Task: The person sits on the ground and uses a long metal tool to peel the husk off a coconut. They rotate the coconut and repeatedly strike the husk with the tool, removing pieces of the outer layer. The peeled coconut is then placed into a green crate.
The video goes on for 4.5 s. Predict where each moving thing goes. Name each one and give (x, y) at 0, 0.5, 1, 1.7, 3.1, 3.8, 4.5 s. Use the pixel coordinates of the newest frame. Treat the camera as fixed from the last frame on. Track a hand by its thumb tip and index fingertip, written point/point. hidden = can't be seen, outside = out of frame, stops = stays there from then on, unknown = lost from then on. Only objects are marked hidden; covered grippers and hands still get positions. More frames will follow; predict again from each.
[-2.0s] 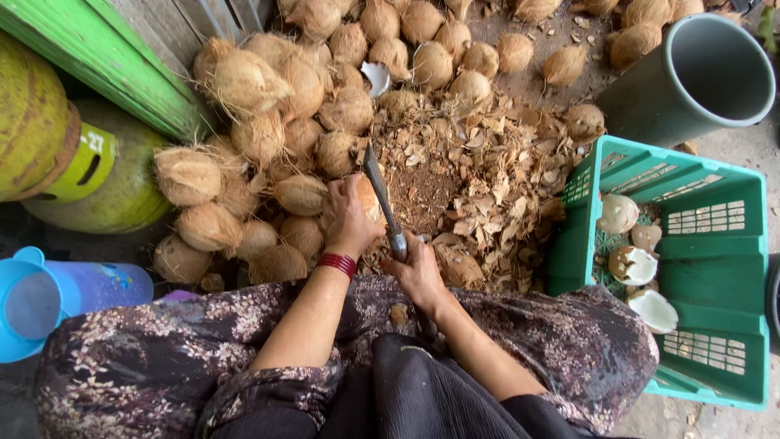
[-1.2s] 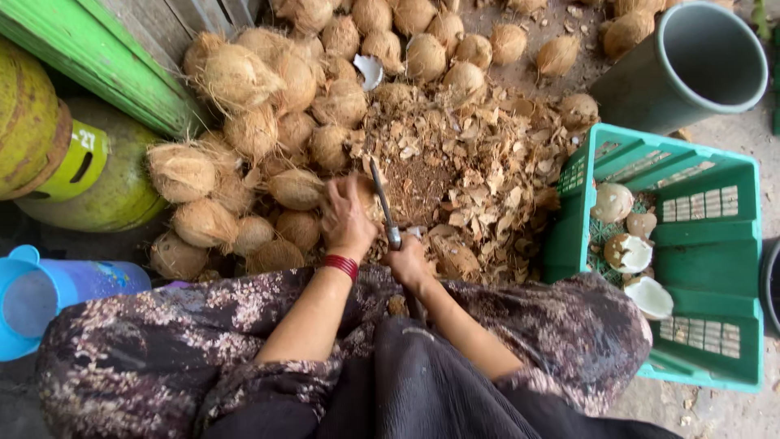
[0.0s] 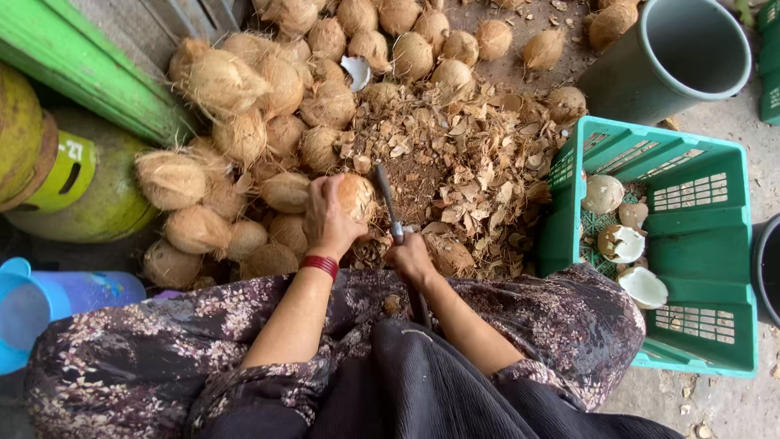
long metal machete: (392, 213) (389, 211) (399, 194) (389, 210) (394, 201) (379, 208) (387, 209)
right hand: (389, 257)/(389, 249) (385, 254)/(388, 245) (392, 245)/(399, 241) (383, 256)/(386, 248) (392, 255)/(399, 246) (377, 253)/(373, 233) (384, 253)/(387, 242)

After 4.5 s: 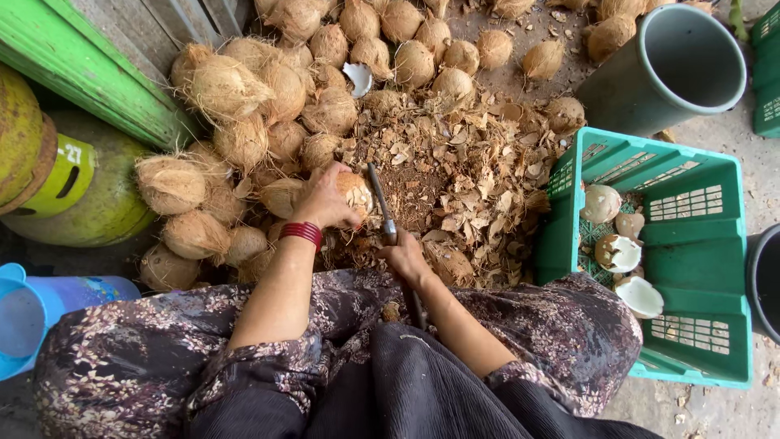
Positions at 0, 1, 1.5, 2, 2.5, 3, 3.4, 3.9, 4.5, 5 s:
long metal machete: (384, 212) (406, 194) (395, 198) (393, 210) (399, 188) (384, 212) (406, 189) (413, 203) (391, 195) (386, 194)
left hand: (354, 225)/(347, 175) (358, 231)/(355, 178) (352, 223)/(357, 171) (361, 225)/(344, 172) (368, 225)/(336, 175) (376, 224)/(344, 181) (377, 227)/(358, 181) (375, 203)/(321, 175) (383, 230)/(355, 173) (379, 221)/(357, 169)
right hand: (381, 256)/(384, 245) (394, 240)/(399, 241) (393, 249)/(397, 244) (394, 258)/(396, 255) (388, 238)/(395, 239) (381, 261)/(382, 246) (391, 241)/(399, 244) (404, 242)/(407, 236) (400, 255)/(397, 241) (398, 256)/(394, 245)

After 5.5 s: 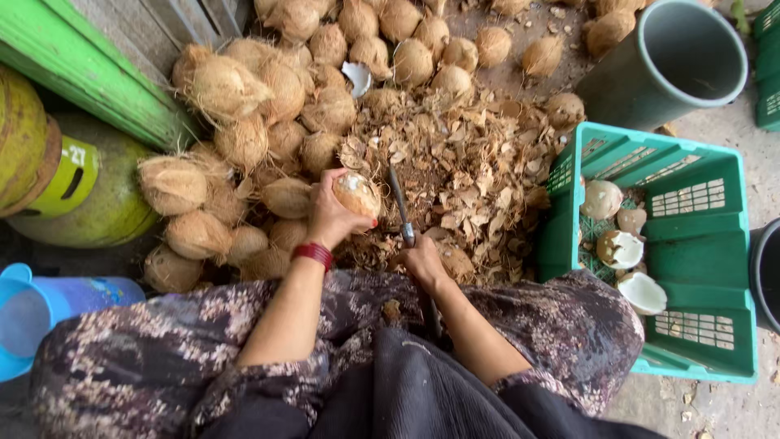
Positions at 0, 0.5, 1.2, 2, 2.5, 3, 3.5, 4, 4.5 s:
long metal machete: (403, 213) (385, 210) (381, 210) (404, 214) (409, 216) (422, 189) (411, 189) (399, 206) (401, 206)
left hand: (376, 220)/(344, 169) (354, 223)/(357, 180) (362, 229)/(353, 187) (383, 225)/(358, 172) (385, 222)/(363, 174) (382, 225)/(353, 180) (381, 219)/(336, 174) (375, 223)/(339, 182) (378, 218)/(340, 173)
right hand: (396, 263)/(400, 251) (378, 258)/(381, 252) (386, 263)/(389, 255) (397, 261)/(403, 254) (395, 257)/(395, 251) (399, 242)/(405, 243) (402, 245)/(407, 241) (393, 256)/(396, 250) (394, 254)/(398, 250)

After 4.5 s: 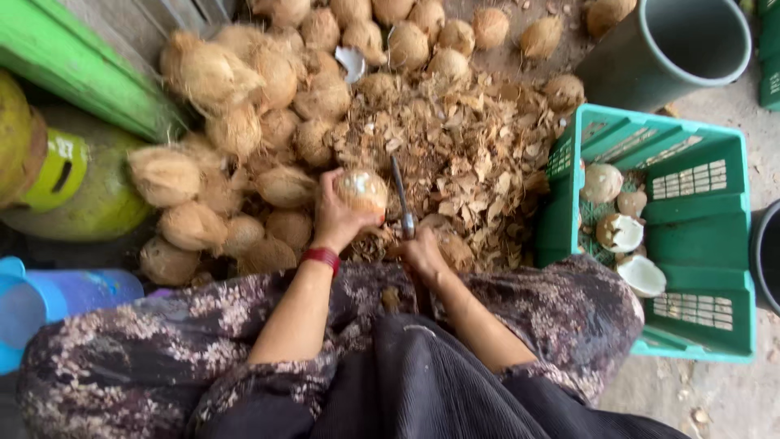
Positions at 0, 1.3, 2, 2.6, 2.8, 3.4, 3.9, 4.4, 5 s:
long metal machete: (403, 205) (386, 205) (399, 211) (402, 207) (401, 203) (399, 208) (388, 205) (403, 210) (411, 204)
left hand: (380, 217)/(341, 171) (375, 223)/(347, 166) (376, 223)/(334, 174) (375, 214)/(335, 164) (376, 222)/(344, 170) (373, 224)/(345, 168) (376, 207)/(353, 157) (373, 233)/(361, 158) (372, 226)/(366, 163)
right hand: (396, 253)/(400, 249) (392, 262)/(393, 257) (394, 265)/(400, 256) (402, 242)/(400, 231) (399, 254)/(399, 249) (394, 257)/(399, 247) (396, 255)/(399, 244) (399, 258)/(405, 252) (400, 243)/(404, 241)

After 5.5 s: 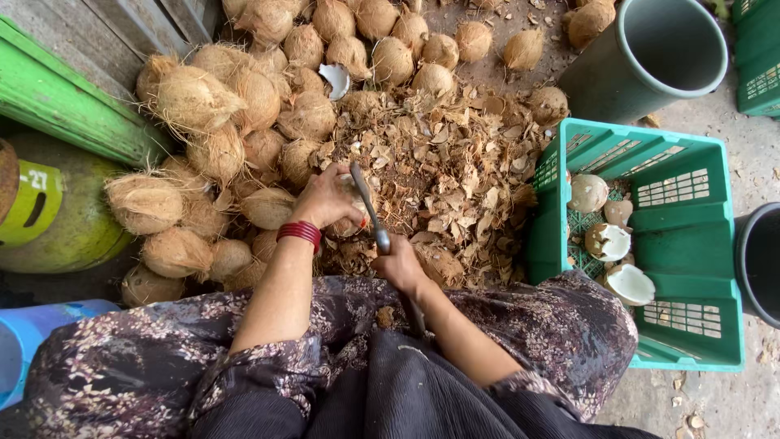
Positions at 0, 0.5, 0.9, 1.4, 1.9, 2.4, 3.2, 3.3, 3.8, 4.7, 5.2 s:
long metal machete: (372, 215) (382, 199) (401, 204) (383, 193) (381, 197) (381, 211) (384, 213) (376, 204) (395, 216) (391, 197) (390, 210)
left hand: (372, 219)/(364, 172) (361, 227)/(352, 170) (374, 221)/(327, 164) (370, 223)/(341, 170) (367, 223)/(340, 169) (359, 199)/(346, 159) (371, 231)/(351, 166) (371, 228)/(352, 170) (366, 232)/(346, 173) (368, 220)/(339, 169) (367, 227)/(341, 164)
right hand: (378, 265)/(379, 252) (375, 248)/(385, 240) (391, 248)/(396, 245) (380, 245)/(385, 242) (387, 256)/(389, 250) (387, 264)/(387, 253) (384, 262)/(388, 253) (384, 260)/(386, 249) (387, 261)/(395, 241) (387, 249)/(392, 244) (388, 259)/(390, 254)

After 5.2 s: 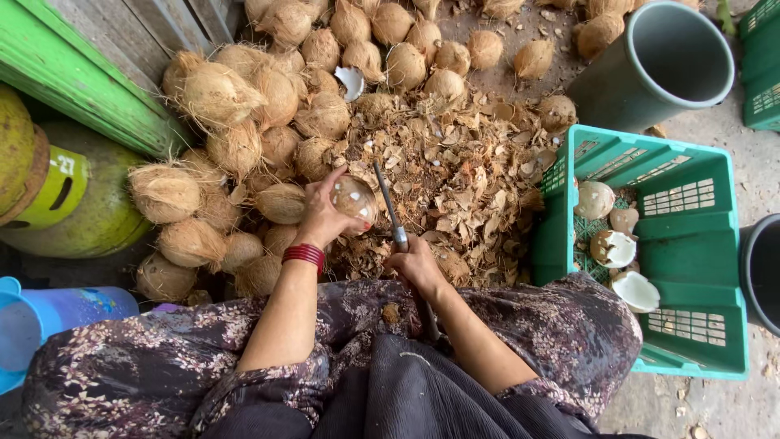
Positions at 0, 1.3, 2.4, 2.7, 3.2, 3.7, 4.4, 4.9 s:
left hand: (369, 230)/(345, 167) (380, 227)/(358, 173) (375, 229)/(368, 175) (374, 229)/(365, 172) (373, 226)/(347, 170) (363, 231)/(357, 174) (371, 230)/(352, 167) (368, 224)/(354, 165)
right hand: (389, 262)/(391, 257) (391, 247)/(394, 248) (402, 253)/(404, 247) (388, 264)/(392, 264) (387, 269)/(390, 264) (380, 265)/(385, 256) (386, 261)/(391, 257) (392, 256)/(393, 246)

